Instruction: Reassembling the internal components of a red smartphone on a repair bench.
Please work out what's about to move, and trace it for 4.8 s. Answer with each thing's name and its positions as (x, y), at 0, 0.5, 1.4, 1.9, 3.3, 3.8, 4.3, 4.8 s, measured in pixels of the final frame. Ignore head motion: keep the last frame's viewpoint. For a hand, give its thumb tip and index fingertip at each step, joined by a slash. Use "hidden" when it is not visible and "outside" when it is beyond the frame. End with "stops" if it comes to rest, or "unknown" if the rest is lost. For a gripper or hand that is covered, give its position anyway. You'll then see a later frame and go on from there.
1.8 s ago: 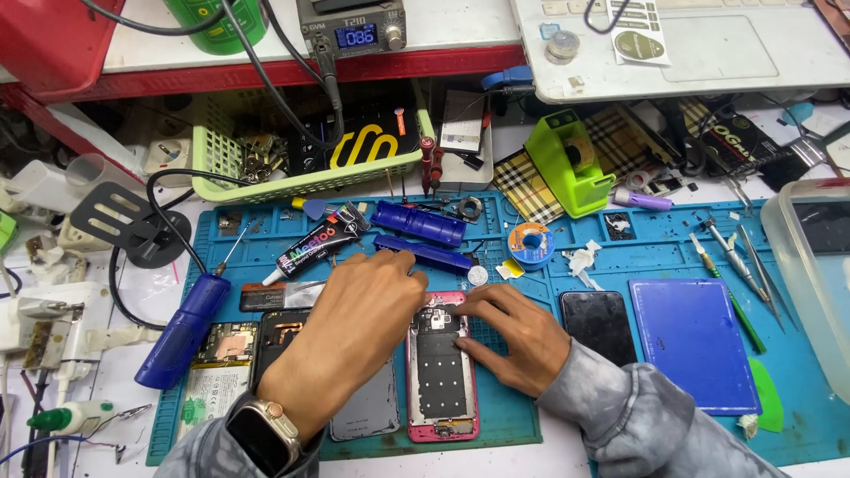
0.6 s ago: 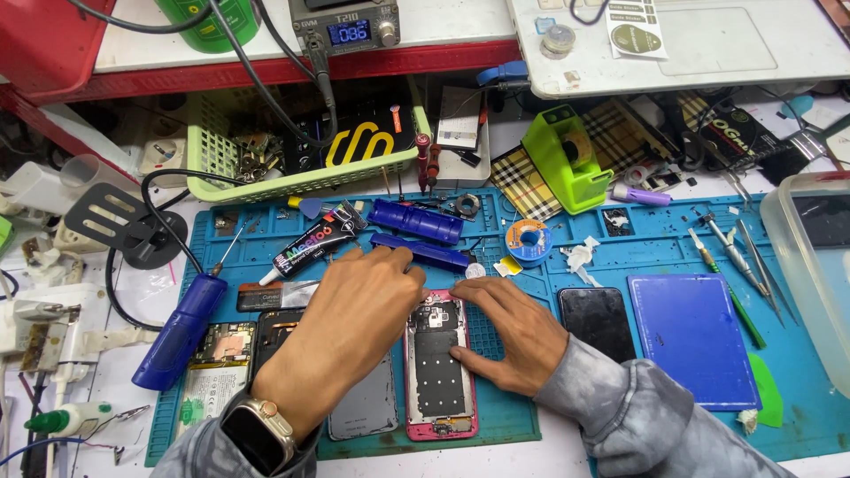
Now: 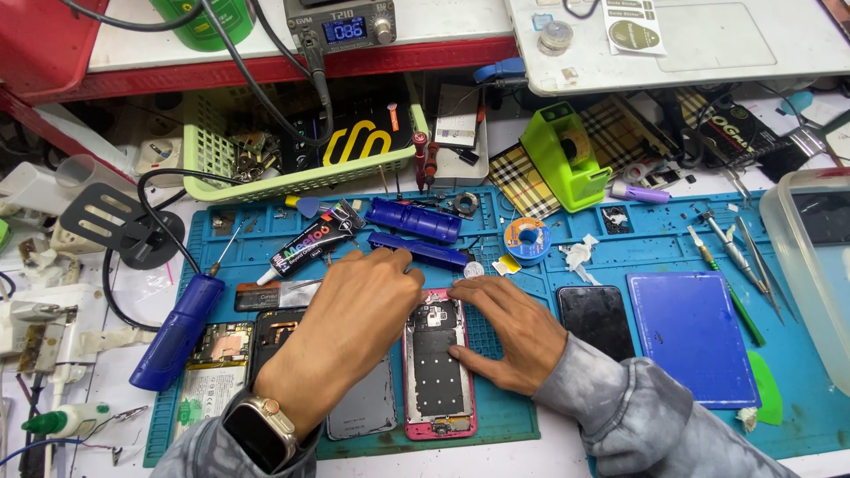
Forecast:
left hand: (385, 304)/(405, 298) (434, 284)/(399, 275) (443, 294)/(411, 281) (419, 281)/(400, 282) (402, 323)/(426, 287) (417, 294)/(415, 282) (396, 301)/(410, 281) (396, 307)/(415, 286)

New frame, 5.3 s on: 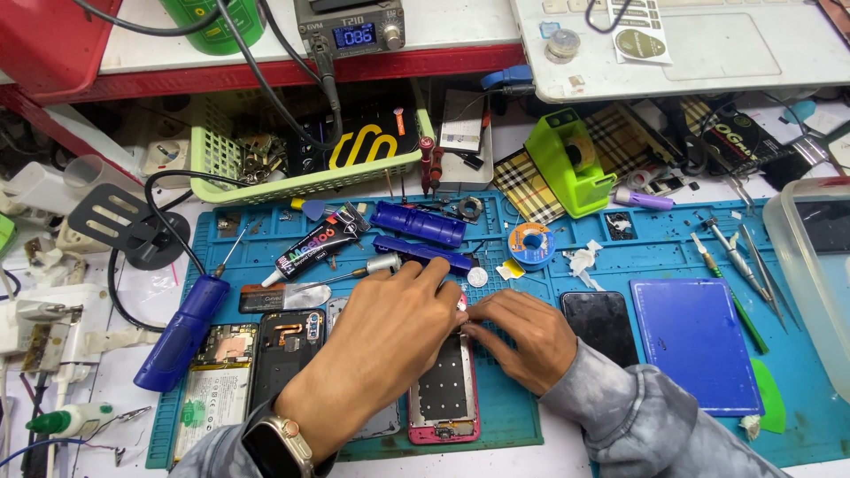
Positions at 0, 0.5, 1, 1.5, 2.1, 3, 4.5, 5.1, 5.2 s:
left hand: (456, 315)/(441, 303) (456, 305)/(430, 301) (460, 303)/(437, 301) (462, 301)/(439, 300) (409, 297)/(419, 291) (450, 291)/(414, 276) (422, 294)/(428, 291) (454, 296)/(423, 286) (418, 294)/(424, 288)
right hand: (464, 328)/(465, 319) (467, 321)/(469, 315) (465, 323)/(469, 317) (468, 320)/(474, 314) (463, 327)/(468, 304) (467, 322)/(466, 304) (468, 327)/(458, 305) stops

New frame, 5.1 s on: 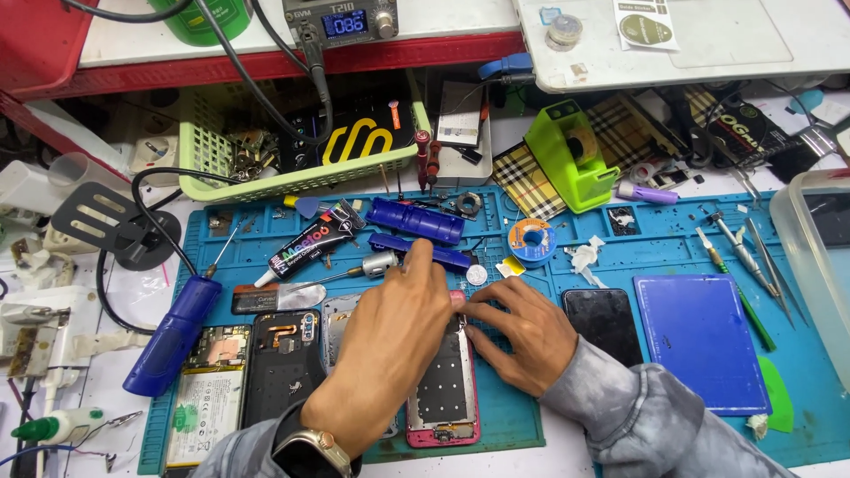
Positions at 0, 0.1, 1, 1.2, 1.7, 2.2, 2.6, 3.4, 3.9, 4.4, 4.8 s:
left hand: (453, 295)/(420, 286) (415, 293)/(422, 287) (405, 308)/(430, 289) (422, 294)/(432, 292) (406, 303)/(420, 295) (454, 305)/(434, 300) stops
right hand: (468, 326)/(457, 305) (465, 328)/(455, 304) (468, 327)/(457, 305) (466, 326)/(460, 307) (462, 327)/(463, 303) (463, 325)/(471, 316) stops

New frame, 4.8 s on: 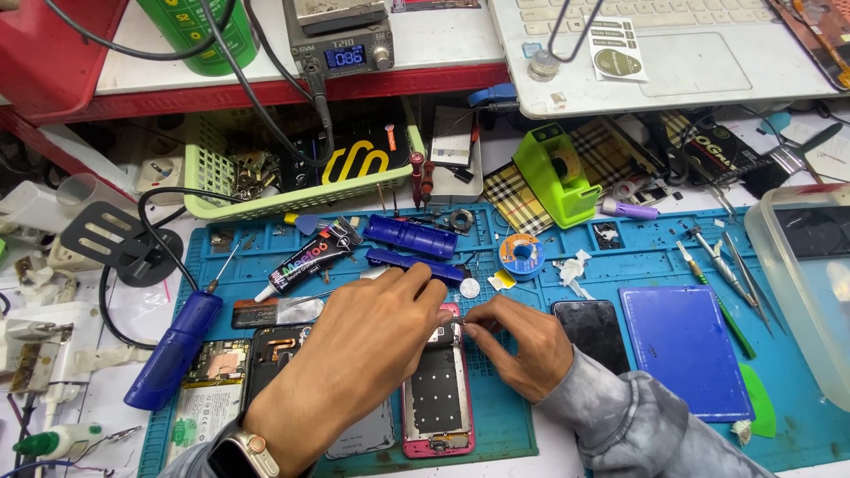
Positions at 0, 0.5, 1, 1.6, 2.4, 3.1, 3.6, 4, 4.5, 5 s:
red smartphone with exposed internals: (437, 380) (435, 380) (437, 380) (434, 380) (435, 380) (439, 378) (433, 379) (434, 377) (425, 341) (424, 340)
left hand: (448, 313)/(427, 310) (452, 314)/(425, 310) (447, 313)/(418, 309) (451, 310)/(427, 309) (450, 311)/(425, 306) (438, 349)/(435, 331) (380, 409)/(402, 403) (403, 433)/(411, 431) (380, 422)/(402, 401) (388, 399)/(404, 396)
right hand: (466, 326)/(469, 325) (469, 326)/(469, 322) (472, 325)/(469, 319) (479, 324)/(473, 317) (476, 325)/(474, 322) (459, 352)/(461, 354) (453, 433)/(445, 413) (454, 466)/(428, 406) (442, 408)/(452, 394) (441, 404)/(452, 394)

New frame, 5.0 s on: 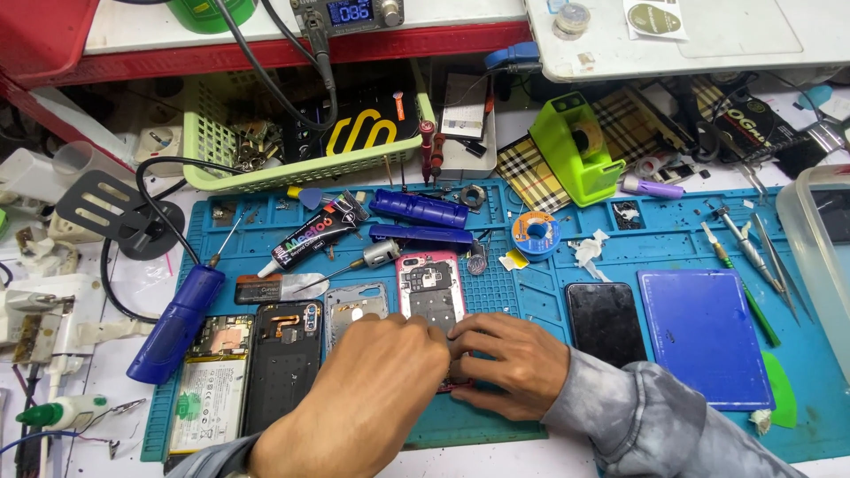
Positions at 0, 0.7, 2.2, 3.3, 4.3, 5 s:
left hand: (395, 379)/(411, 376) (395, 382)/(426, 363) (392, 382)/(429, 359) (397, 381)/(433, 355) (402, 375)/(433, 352) (402, 364)/(429, 351)
right hand: (450, 387)/(461, 376) (449, 378)/(458, 364) (451, 368)/(467, 360) (452, 366)/(467, 359) (454, 366)/(461, 358) (458, 360)/(457, 352)

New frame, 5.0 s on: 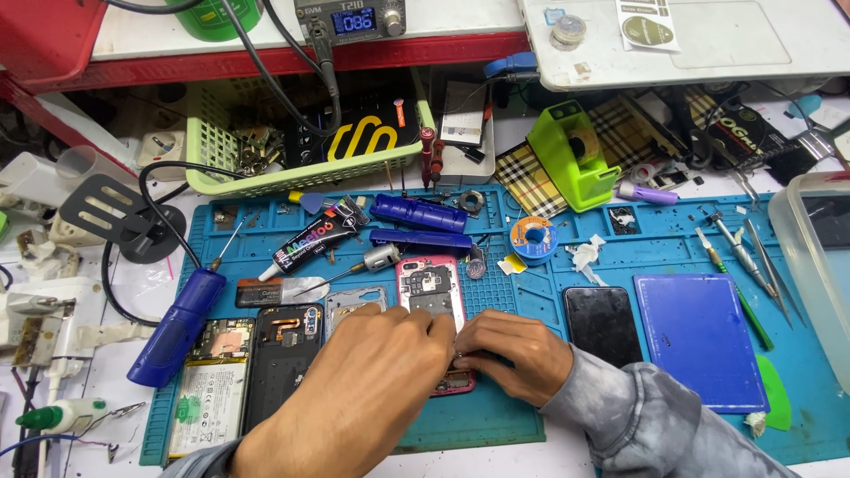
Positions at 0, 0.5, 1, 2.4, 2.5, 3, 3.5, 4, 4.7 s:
left hand: (401, 366)/(427, 354) (395, 374)/(431, 352) (398, 381)/(424, 364) (431, 370)/(442, 360) (431, 379)/(452, 362) (403, 385)/(432, 350) (407, 387)/(433, 354) (412, 385)/(435, 355) (432, 359)/(426, 353)

